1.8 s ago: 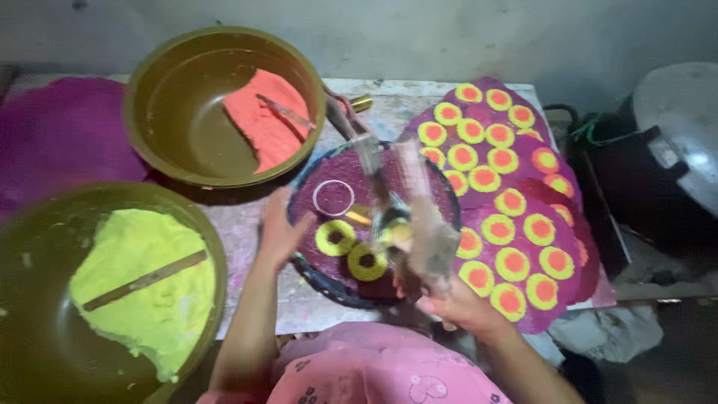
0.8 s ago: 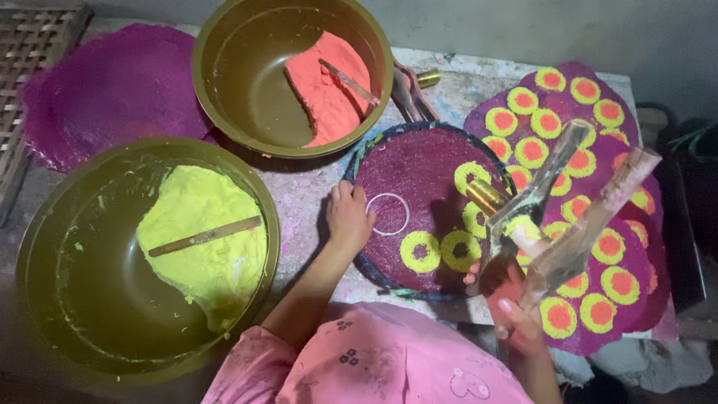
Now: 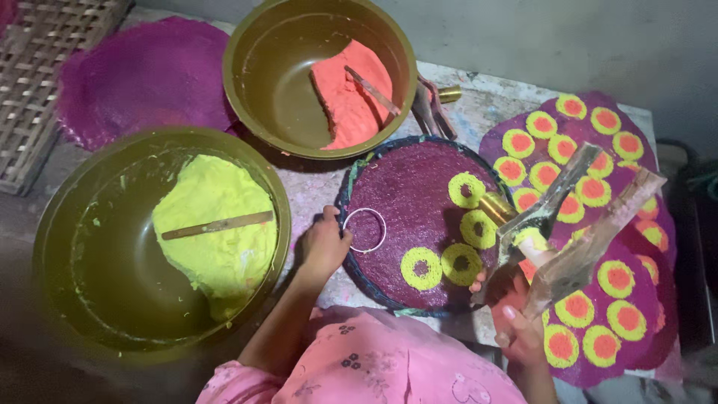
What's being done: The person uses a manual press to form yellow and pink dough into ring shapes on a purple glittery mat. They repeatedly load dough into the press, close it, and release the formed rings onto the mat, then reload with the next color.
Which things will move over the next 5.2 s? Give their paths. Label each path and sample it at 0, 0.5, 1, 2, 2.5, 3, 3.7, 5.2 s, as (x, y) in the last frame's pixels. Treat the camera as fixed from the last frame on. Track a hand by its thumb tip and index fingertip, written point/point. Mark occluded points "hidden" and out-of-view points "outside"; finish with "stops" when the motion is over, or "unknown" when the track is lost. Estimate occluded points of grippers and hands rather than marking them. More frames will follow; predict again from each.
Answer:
wooden hand dough press: (538, 245) (544, 241) (540, 248) (420, 283) (410, 239) (417, 233) (448, 245) (478, 259)
white plastic ring: (363, 230) (359, 183) (329, 151) (370, 224) (385, 253) stops
left hand: (346, 231)/(333, 213) (344, 199)/(342, 192) (335, 172)/(337, 167) (338, 197)/(395, 179) (332, 180)/(345, 178) (347, 175)/(360, 177) (374, 208)/(391, 192) (410, 162)/(444, 175)
right hand: (506, 312)/(499, 266) (507, 304)/(501, 262) (507, 311)/(500, 268) (483, 314)/(444, 320) (455, 257)/(452, 293) (448, 254)/(462, 280) (500, 271)/(495, 300) (518, 274)/(495, 305)

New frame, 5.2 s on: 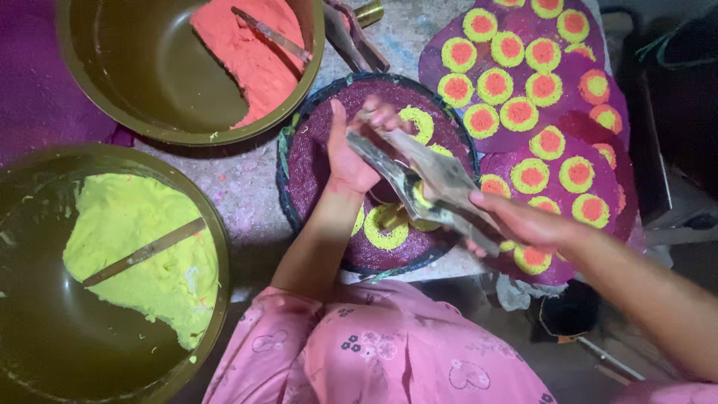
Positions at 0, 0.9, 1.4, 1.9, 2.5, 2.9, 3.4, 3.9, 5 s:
wooden hand dough press: (432, 189) (396, 148) (440, 150) (538, 163) (331, 277) (301, 335) (116, 335) (22, 303) (25, 320)
white plastic ring: (387, 186) (387, 186) (387, 186) (387, 178) (300, 132) stops
flat wooden spatula: (144, 252) (144, 252) (144, 252) (144, 252) (144, 252) (144, 252) (144, 252) (126, 213) (213, 252)
left hand: (332, 101)/(372, 107) (308, 80)/(326, 102) (353, 103)/(380, 108) (396, 201)/(376, 142) (345, 291)/(358, 232) (280, 327)/(303, 301) (68, 364)/(68, 329) (62, 303)/(27, 291) (53, 307)/(3, 305)
right hand: (475, 191)/(460, 226) (425, 163)/(438, 172) (490, 168)/(493, 182) (574, 217)/(512, 207) (410, 297)/(407, 247) (341, 354)/(311, 307) (221, 258)/(196, 228) (161, 207)/(146, 189) (239, 233)/(214, 246)

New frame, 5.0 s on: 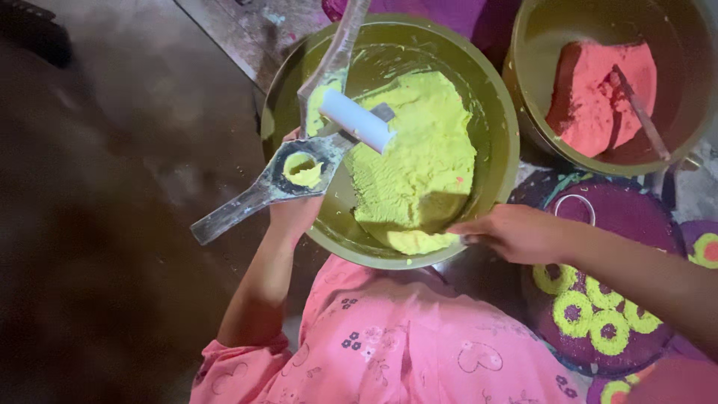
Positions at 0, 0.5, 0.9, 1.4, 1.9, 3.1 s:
wooden hand dough press: (312, 151) (394, 180) (359, 164) (347, 138) (309, 83) (424, 252)
flat wooden spatula: (449, 237) (443, 186) (435, 198) (429, 181) (388, 187) (471, 203)
left hand: (333, 162)/(313, 130) (401, 195)/(395, 150) (377, 187)/(373, 152) (362, 165)/(358, 125) (328, 114)/(301, 73) (416, 252)/(430, 211)
right hand: (477, 244)/(442, 228) (460, 199)/(454, 189) (501, 228)/(476, 197) (491, 218)/(465, 187) (419, 202)/(404, 173) (484, 324)/(502, 237)

